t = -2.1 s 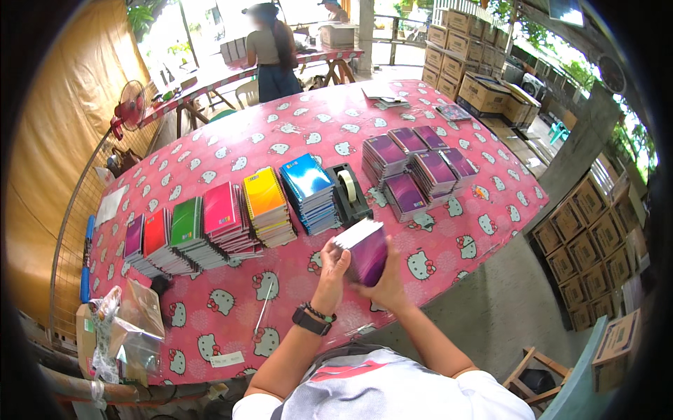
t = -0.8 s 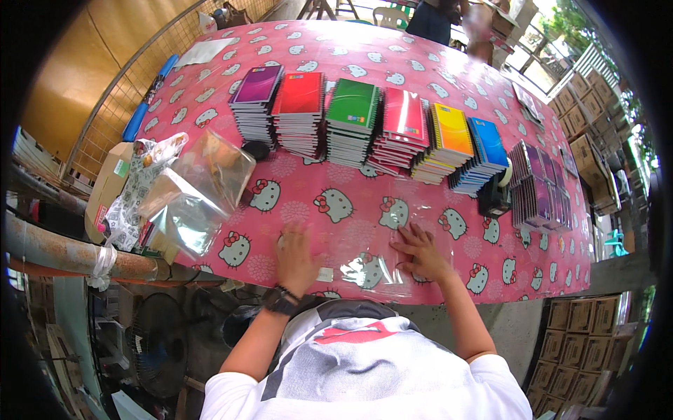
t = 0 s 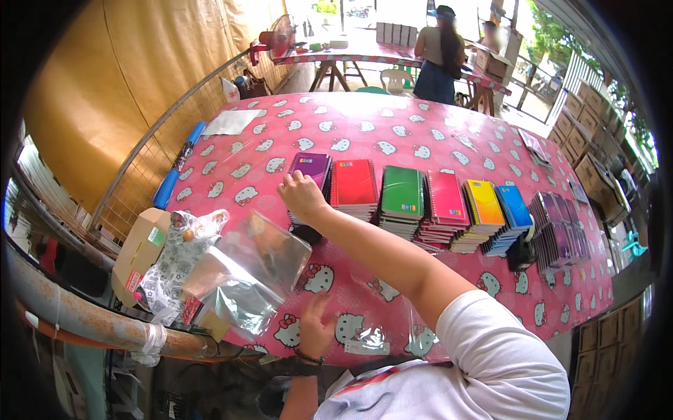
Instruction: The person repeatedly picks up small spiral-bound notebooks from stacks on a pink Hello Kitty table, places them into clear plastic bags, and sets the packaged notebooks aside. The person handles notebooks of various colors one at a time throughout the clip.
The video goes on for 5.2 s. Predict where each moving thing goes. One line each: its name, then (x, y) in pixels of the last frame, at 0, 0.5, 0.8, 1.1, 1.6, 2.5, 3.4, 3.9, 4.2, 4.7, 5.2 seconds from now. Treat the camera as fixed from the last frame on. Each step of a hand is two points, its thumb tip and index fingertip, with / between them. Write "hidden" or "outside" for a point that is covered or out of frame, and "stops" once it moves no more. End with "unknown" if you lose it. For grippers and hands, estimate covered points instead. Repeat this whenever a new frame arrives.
purple spiral notebook: (308, 170) (289, 295) (306, 302) (377, 338) (377, 295) hidden hidden hidden hidden hidden hidden
red spiral notebook: (353, 182) (352, 179) (349, 193) (383, 304) (397, 306) hidden hidden hidden hidden hidden hidden
green spiral notebook: (402, 191) (402, 191) (402, 191) (402, 191) (399, 191) (395, 310) (386, 283) (389, 283) (390, 282) hidden hidden
pink spiral notebook: (446, 196) (446, 196) (446, 196) (446, 196) (446, 196) (443, 195) (393, 314) (395, 314) (397, 313) (411, 328) (408, 339)
yellow spiral notebook: (485, 203) (485, 203) (485, 203) (485, 203) (485, 203) (485, 203) (485, 203) (479, 197) (496, 199) (393, 306) (398, 308)
left hand: (340, 313)/(331, 295) (269, 293)/(273, 284) (287, 297)/(286, 289) (373, 298)/(373, 290) (385, 300)/(380, 294) stops
right hand: (287, 197)/(286, 190) (335, 204)/(333, 190) (341, 239)/(337, 228) (376, 264)/(374, 251) (403, 207)/(398, 199) (440, 219)/(448, 204) (448, 233)/(458, 210) (471, 219)/(464, 206) (504, 209)/(510, 201) (425, 300)/(431, 293) (515, 207)/(519, 200)

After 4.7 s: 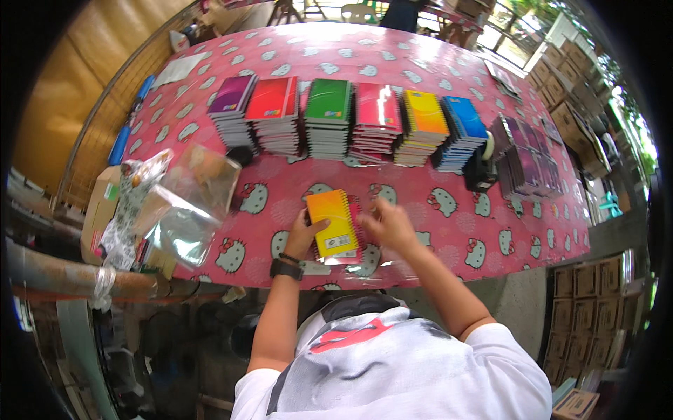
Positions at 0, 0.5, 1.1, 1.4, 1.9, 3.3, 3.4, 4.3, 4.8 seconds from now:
pink spiral notebook: (352, 247) (349, 259) (322, 213) hidden hidden hidden hidden hidden hidden
yellow spiral notebook: (331, 223) (337, 223) (343, 193) hidden hidden hidden hidden hidden hidden
blue spiral notebook: (465, 118) (458, 115) (354, 225) (378, 245) (359, 241) (348, 209) stops
clear plastic wrapping sheet: (363, 236) (363, 236) (363, 236) (363, 236) (363, 236) (367, 223) (363, 221) (357, 224) (347, 233)
left hand: (325, 221)/(318, 208) (327, 218)/(319, 211) (346, 231)/(327, 199) (358, 257)/(340, 196) (356, 249)/(334, 206) (340, 204)/(325, 205) (339, 205)/(322, 203) (350, 211)/(327, 198) (351, 214)/(323, 199)
right hand: (365, 215)/(372, 207) (469, 121)/(475, 115) (356, 238)/(373, 210) (378, 250)/(380, 197) (364, 249)/(362, 203) (400, 218)/(403, 215) (382, 218)/(390, 217) (358, 223)/(357, 191) (384, 272)/(384, 262)

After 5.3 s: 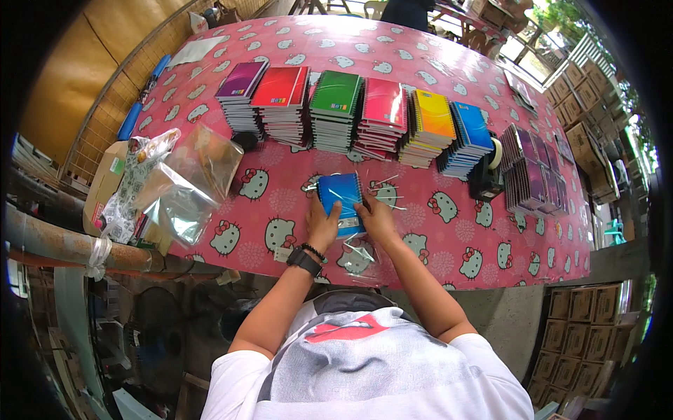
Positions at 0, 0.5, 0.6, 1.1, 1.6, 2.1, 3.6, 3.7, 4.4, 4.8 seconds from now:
clear plastic wrapping sheet: (349, 223) (345, 223) (346, 223) (331, 219) (341, 217) (344, 217) (337, 213) (338, 213) (350, 211) (348, 213)
left hand: (336, 203)/(319, 189) (328, 203)/(324, 195) (329, 203)/(326, 194) (287, 209)/(274, 195) (335, 211)/(318, 184) (325, 193)/(320, 206) (338, 220)/(334, 189) (339, 221)/(335, 189) (345, 226)/(344, 189) (341, 225)/(341, 189)
right hand: (356, 206)/(363, 196) (361, 206)/(365, 183) (362, 206)/(367, 183) (359, 207)/(362, 184) (333, 199)/(344, 202) (341, 204)/(346, 205) (358, 241)/(351, 191) (357, 243)/(350, 192) (351, 244)/(359, 186) (493, 176)/(503, 173)

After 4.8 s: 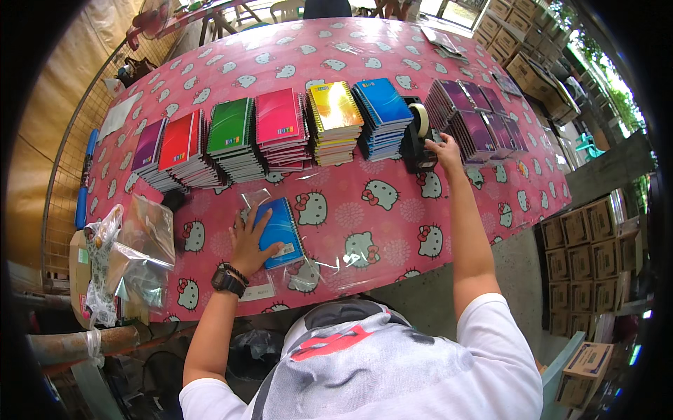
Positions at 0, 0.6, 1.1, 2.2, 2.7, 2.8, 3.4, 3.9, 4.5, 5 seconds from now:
clear plastic wrapping sheet: (280, 236) (285, 238) (287, 238) (275, 226) (269, 226) (272, 224) stops
left hand: (281, 248)/(269, 213) (284, 249)/(270, 211) (287, 232)/(273, 202) (270, 264)/(231, 225) (263, 254)/(243, 229) (244, 250)/(226, 228) (258, 263)/(272, 231) (260, 259)/(274, 233) (261, 260)/(275, 233) (269, 271)/(280, 235)
right hand: (425, 140)/(437, 132) (313, 200)/(321, 193) (298, 240)/(319, 225) (309, 250)/(311, 212) (308, 253)/(281, 236) (311, 251)/(279, 234) (293, 236)/(273, 219) (439, 144)/(446, 144) (410, 170)/(412, 177) (284, 229)/(311, 205)

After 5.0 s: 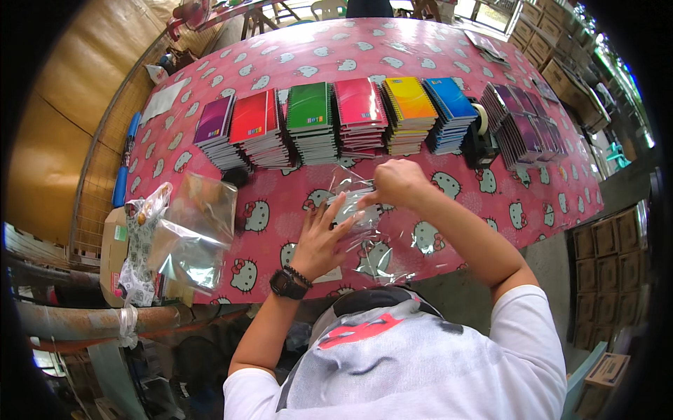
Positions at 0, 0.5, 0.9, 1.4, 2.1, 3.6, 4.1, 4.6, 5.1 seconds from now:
blue spiral notebook: (352, 209) (352, 210) (351, 208) (350, 208) (349, 211) (361, 206) (390, 208) (402, 207) (400, 217)
clear plastic wrapping sheet: (352, 204) (352, 204) (351, 206) (350, 207) (350, 210) (362, 207) (392, 204) (405, 202) (403, 210)
left hand: (339, 253)/(359, 216) (353, 233)/(347, 198) (359, 229)/(350, 196) (345, 208)/(313, 180) (379, 239)/(360, 202) (365, 229)/(356, 177) (397, 231)/(364, 175) (409, 233)/(376, 181) (403, 232)/(371, 171)
right hand: (362, 210)/(387, 190) (369, 201)/(368, 193) (367, 214)/(361, 202) (351, 209)/(356, 191) (493, 135)/(493, 135) (389, 191)/(397, 182) (400, 221)/(392, 187) (437, 193)/(428, 157) (432, 198)/(424, 172)

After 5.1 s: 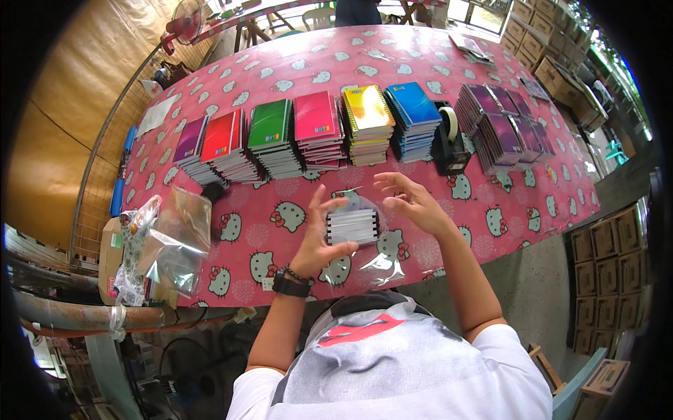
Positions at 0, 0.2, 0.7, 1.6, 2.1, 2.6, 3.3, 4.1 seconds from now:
left hand: (353, 242)/(322, 184) (337, 212)/(325, 179) (313, 230)/(310, 223) (315, 241)/(322, 228) (343, 243)/(345, 230) (321, 253)/(352, 232) (324, 254)/(352, 232) (327, 257)/(355, 229)
right hand: (379, 208)/(377, 182) (377, 199)/(382, 194) (392, 252)/(371, 234) (392, 258)/(360, 237) (391, 259)/(357, 236) (388, 265)/(350, 242) (457, 145)/(463, 150) (352, 216)/(367, 221)

